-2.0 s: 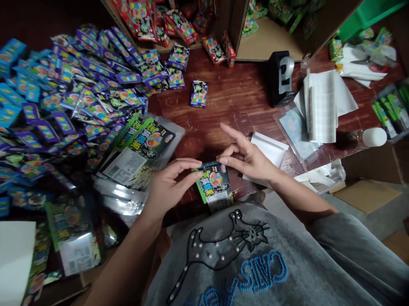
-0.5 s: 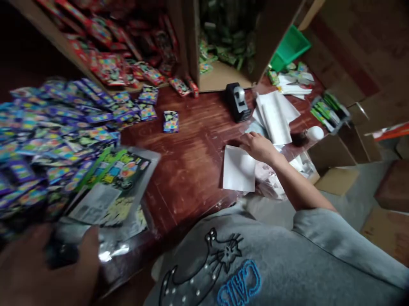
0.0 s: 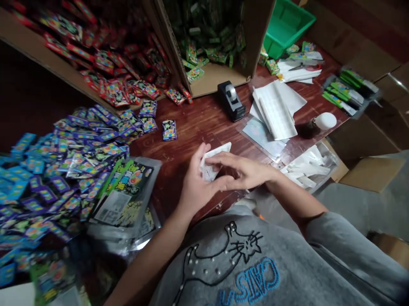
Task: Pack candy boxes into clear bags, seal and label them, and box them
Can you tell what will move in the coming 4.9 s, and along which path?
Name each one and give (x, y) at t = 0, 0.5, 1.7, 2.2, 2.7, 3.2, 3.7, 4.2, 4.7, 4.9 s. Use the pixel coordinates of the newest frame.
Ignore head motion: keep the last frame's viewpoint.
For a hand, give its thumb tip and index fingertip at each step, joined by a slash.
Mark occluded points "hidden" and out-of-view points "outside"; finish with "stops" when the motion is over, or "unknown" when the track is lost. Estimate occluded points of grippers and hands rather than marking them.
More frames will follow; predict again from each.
white label sheet: (214, 162) (201, 163) (210, 156) stops
clear candy bag with green-black card: (125, 192) (125, 192) (125, 192) (115, 188) (143, 201) (167, 198) (164, 199) (166, 194) stops
purple candy box: (169, 130) (169, 130) (169, 130) (169, 130) (169, 130) (169, 130) (169, 130) (169, 130) (183, 149) (221, 187)
blue candy box: hidden hidden hidden hidden hidden hidden hidden hidden (136, 190) (209, 193)
left hand: (228, 174)/(207, 144) (190, 155)/(183, 152) (197, 162)/(193, 151) (145, 185)/(96, 177) (165, 207)/(145, 185) (160, 194)/(166, 185) (164, 209)/(152, 195) unknown
right hand: (218, 186)/(209, 165) (209, 150)/(215, 149) (217, 145)/(219, 137) (123, 182)/(122, 170) (150, 198)/(157, 193) (166, 189)/(179, 183) (166, 193)/(180, 190) (165, 147)/(163, 127) (184, 164)/(163, 134) (226, 201)/(217, 178)

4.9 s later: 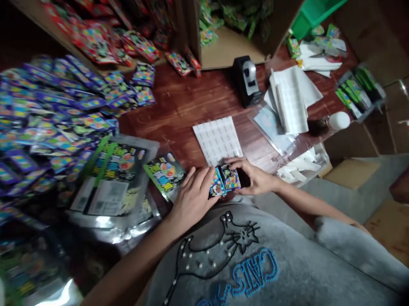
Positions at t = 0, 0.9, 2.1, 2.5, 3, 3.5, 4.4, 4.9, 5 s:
clear candy bag with green-black card: (166, 176) (166, 176) (179, 188) (198, 174) (200, 179) (200, 179) hidden hidden hidden
purple candy box: (231, 178) (246, 184) (238, 144) (238, 153) hidden hidden hidden hidden hidden
blue candy box: (217, 183) (228, 181) (226, 144) (228, 152) (223, 153) (221, 155) (221, 164) stops
left hand: (218, 192)/(217, 169) (224, 169)/(216, 170) (184, 192)/(211, 168) (196, 189)/(209, 163) (215, 148)/(209, 136) (217, 148)/(213, 147) unknown
right hand: (236, 193)/(228, 169) (245, 196)/(241, 168) (231, 159)/(221, 128) (226, 171)/(225, 134) (224, 164)/(217, 132) (222, 166)/(214, 139) (228, 180)/(225, 154) (229, 181)/(219, 156) (223, 180)/(212, 151)

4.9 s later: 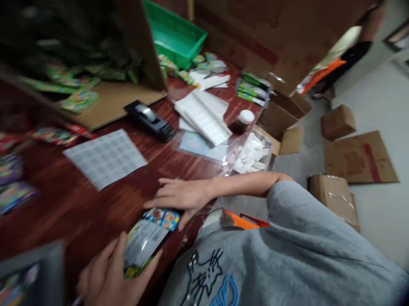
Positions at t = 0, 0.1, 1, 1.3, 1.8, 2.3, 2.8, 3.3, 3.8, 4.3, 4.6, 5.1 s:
clear candy bag with green-black card: hidden hidden (126, 257) (126, 248) (138, 247) (132, 243) (133, 252) (133, 252) (133, 252) (133, 252) (133, 252) (139, 244)
purple candy box: hidden hidden hidden (174, 186) (161, 210) (150, 207) hidden hidden hidden hidden hidden hidden
blue candy box: (163, 218) (161, 218) (138, 224) (147, 217) hidden hidden hidden hidden hidden hidden hidden hidden
red candy box: hidden hidden hidden hidden hidden hidden hidden outside (136, 186) (160, 185) (167, 180) (159, 201)
green candy box: (79, 101) (79, 101) (79, 101) (79, 101) (79, 101) (79, 101) (79, 101) (84, 96) (180, 176) (186, 177) (180, 174) (174, 193)
right hand: (176, 227)/(148, 211) (170, 231)/(137, 211) (159, 238)/(130, 229) (173, 211)/(144, 186) (175, 213)/(143, 213) (168, 216)/(147, 202) (116, 184)/(89, 170) (65, 110)/(80, 87) (174, 174)/(189, 173) (190, 190)/(167, 167) (178, 195)/(166, 161) (174, 207)/(151, 192)

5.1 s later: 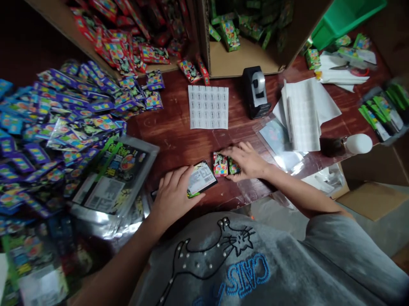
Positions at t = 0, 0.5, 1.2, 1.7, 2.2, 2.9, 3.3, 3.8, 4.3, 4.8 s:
clear candy bag with green-black card: (190, 183) (193, 183) (183, 179) (179, 198) (180, 199) (189, 193) (194, 186) (193, 182) (191, 188) (183, 196)
green candy box: (233, 166) (226, 170) (191, 156) hidden hidden hidden hidden hidden hidden hidden
left hand: (199, 193)/(193, 166) (201, 194)/(195, 169) (196, 178)/(163, 157) (166, 185)/(156, 175) (158, 176)/(163, 174) (178, 168)/(177, 169) (192, 154)/(192, 156) (203, 117)/(208, 112) (180, 165)/(181, 159) (166, 180)/(167, 177)
right hand: (227, 177)/(220, 153) (229, 187)/(213, 158) (201, 176)/(194, 151) (183, 177)/(185, 164) (173, 177)/(179, 174) (206, 103)/(202, 101) (221, 91)/(217, 84) (213, 94)/(213, 98) (191, 152)/(178, 126) (187, 169)/(197, 130)

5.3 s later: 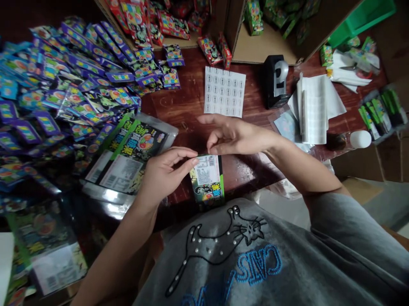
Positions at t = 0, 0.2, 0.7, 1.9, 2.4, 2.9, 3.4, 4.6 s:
clear candy bag with green-black card: (207, 180) (209, 182) (206, 181) (207, 185) (201, 196) (197, 202) (210, 199) (20, 265)
left hand: (198, 160)/(197, 156) (200, 159)/(198, 155) (200, 161)/(195, 158) (197, 180)/(189, 164) (182, 179)/(180, 167) (182, 180)/(183, 179) (199, 185)/(199, 177) (119, 263)/outside
right hand: (210, 153)/(192, 120) (207, 157)/(183, 128) (203, 155)/(186, 128) (212, 166)/(219, 133) (201, 176)/(201, 135) (191, 177)/(194, 134) (225, 185)/(211, 152) outside/(22, 195)

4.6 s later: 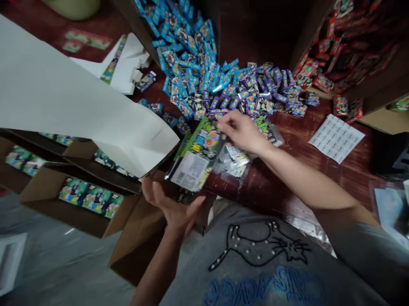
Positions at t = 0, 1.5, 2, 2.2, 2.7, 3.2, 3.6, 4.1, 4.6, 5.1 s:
clear candy bag with green-black card: (197, 156) (128, 139) (125, 136) (140, 128) (140, 141) stops
stack of empty printed clear bags: (246, 149) (246, 149) (246, 149) (246, 149) (249, 141) (257, 140) (273, 139) (283, 138) (286, 132) (286, 132)
clear candy bag with green-black card: hidden hidden hidden hidden hidden hidden (235, 154) (235, 154) (244, 162) (232, 169)
left hand: (207, 194)/(158, 177) (145, 172)/(126, 163) (138, 153)/(109, 140) unknown
right hand: (217, 125)/(219, 128) (134, 141)/(121, 117) (137, 129)/(125, 122) (163, 122)/(148, 109) (275, 135)/(278, 127) (269, 133)/(274, 118) (274, 128)/(285, 111) (291, 138)/(298, 136) (256, 148)/(253, 152) (237, 148)/(238, 148)

